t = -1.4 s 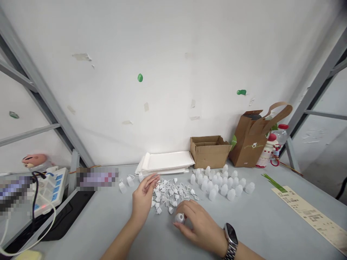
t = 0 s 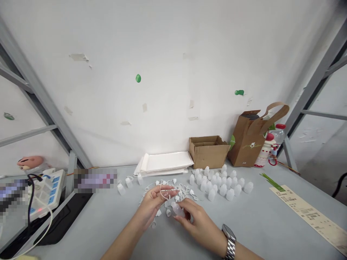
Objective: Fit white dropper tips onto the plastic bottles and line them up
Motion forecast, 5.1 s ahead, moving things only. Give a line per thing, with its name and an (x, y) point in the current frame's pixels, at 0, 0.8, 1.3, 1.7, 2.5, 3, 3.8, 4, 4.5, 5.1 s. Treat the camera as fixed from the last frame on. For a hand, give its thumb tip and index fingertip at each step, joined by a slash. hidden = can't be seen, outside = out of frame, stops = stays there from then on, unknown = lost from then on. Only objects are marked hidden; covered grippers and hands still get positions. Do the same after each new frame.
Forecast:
white dropper tip with thin strap: (172, 192) (173, 200) (177, 199) (175, 199) (175, 198) (177, 198) (179, 200) (179, 201) (180, 197) (177, 197)
left hand: (170, 192)/(172, 189) (173, 193)/(174, 198) (176, 197)/(181, 195) (176, 196)/(179, 194) (176, 198)/(182, 191) (177, 199)/(184, 193) (176, 202)/(185, 194) (177, 201)/(185, 197) (179, 198)/(184, 196) (179, 200)/(179, 192)
right hand: (176, 216)/(174, 210) (177, 211)/(174, 210) (178, 210)/(176, 207) (176, 210)/(174, 206) (181, 208)/(184, 211) (183, 208)/(184, 211) (182, 210)/(183, 211) (179, 212)/(182, 211) (179, 212)/(186, 213) (177, 208)/(180, 211)

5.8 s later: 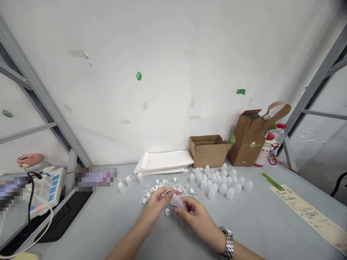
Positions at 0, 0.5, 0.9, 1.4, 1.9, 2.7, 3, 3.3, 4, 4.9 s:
left hand: (174, 191)/(177, 194) (174, 191)/(175, 193) (181, 203)/(184, 189) (177, 194)/(180, 193) (178, 201)/(181, 187) (174, 196)/(181, 191) (174, 197)/(180, 195) (173, 195)/(181, 194) (177, 197)/(179, 190) (178, 197)/(184, 192)
right hand: (176, 208)/(176, 211) (175, 207)/(173, 213) (179, 205)/(186, 208) (178, 208)/(180, 207) (178, 207)/(184, 208) (177, 208)/(184, 210) (176, 210)/(184, 211) (175, 210)/(183, 211) (176, 208)/(182, 206) (181, 206)/(187, 210)

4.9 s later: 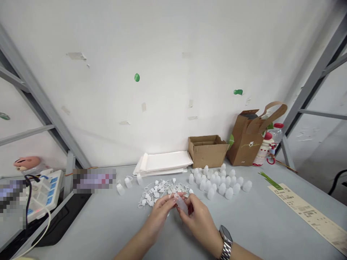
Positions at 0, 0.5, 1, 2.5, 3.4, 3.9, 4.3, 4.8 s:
left hand: (177, 198)/(183, 193) (178, 199)/(184, 193) (178, 202)/(185, 196) (176, 201)/(185, 202) (180, 201)/(179, 195) (179, 200)/(178, 193) (176, 198)/(181, 189) (174, 198)/(181, 188)
right hand: (181, 207)/(186, 211) (187, 206)/(187, 211) (185, 210)/(185, 211) (173, 219)/(184, 216) (176, 211)/(182, 210) (174, 212)/(174, 210) (178, 208)/(184, 207) (179, 207)/(185, 208)

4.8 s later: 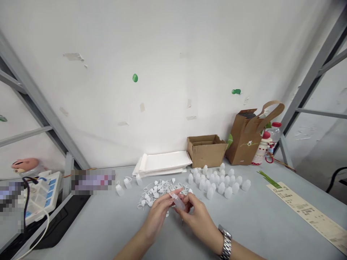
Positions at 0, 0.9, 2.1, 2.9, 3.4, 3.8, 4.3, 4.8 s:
right hand: (179, 207)/(184, 208) (176, 211)/(182, 209) (173, 212)/(182, 209) (175, 210)/(177, 211) (176, 208)/(178, 209) (175, 208)/(179, 209) (176, 204)/(173, 204) (175, 207)/(173, 205)

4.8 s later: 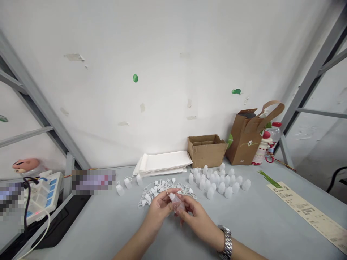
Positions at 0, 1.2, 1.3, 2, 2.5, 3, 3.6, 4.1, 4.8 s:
translucent plastic bottle: (178, 204) (179, 204) (180, 204) (178, 205) (182, 204) (182, 204) (180, 203) (178, 205) (183, 188)
white dropper tip with thin strap: (172, 196) (174, 198) (175, 198) (175, 198) (178, 196) (177, 196) (178, 195) (175, 195) (180, 181)
left hand: (179, 200)/(179, 190) (175, 199)/(181, 191) (176, 200)/(182, 191) (181, 204)/(183, 188) (178, 200)/(183, 191) (176, 199)/(183, 193) (175, 198)/(182, 195) (172, 193)/(180, 196) (165, 186)/(164, 186)
right hand: (175, 207)/(173, 205) (178, 207)/(180, 209) (178, 207)/(181, 210) (174, 209)/(183, 211) (181, 207)/(184, 207) (181, 207)/(184, 209) (176, 210)/(185, 209) (176, 213)/(176, 214) (183, 194)/(179, 199)

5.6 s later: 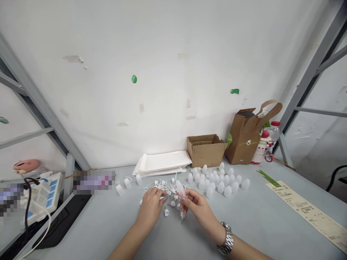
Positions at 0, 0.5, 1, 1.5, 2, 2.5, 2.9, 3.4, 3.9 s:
translucent plastic bottle: (181, 191) (178, 193) (177, 196) (177, 199) (176, 204) stops
white dropper tip with thin strap: (178, 183) (175, 186) (174, 190) (173, 193) (172, 197) stops
left hand: (163, 197)/(166, 197) (162, 196)/(165, 196) (165, 189)/(166, 189) (161, 184)/(164, 183) (169, 189)/(171, 190) stops
right hand: (180, 195)/(178, 200) (177, 198)/(177, 202) (175, 201)/(175, 204) (175, 204)/(178, 207) (173, 210)/(180, 211) (174, 210)/(181, 211) (175, 213)/(181, 213) (181, 198)/(174, 213) (179, 198)/(174, 209)

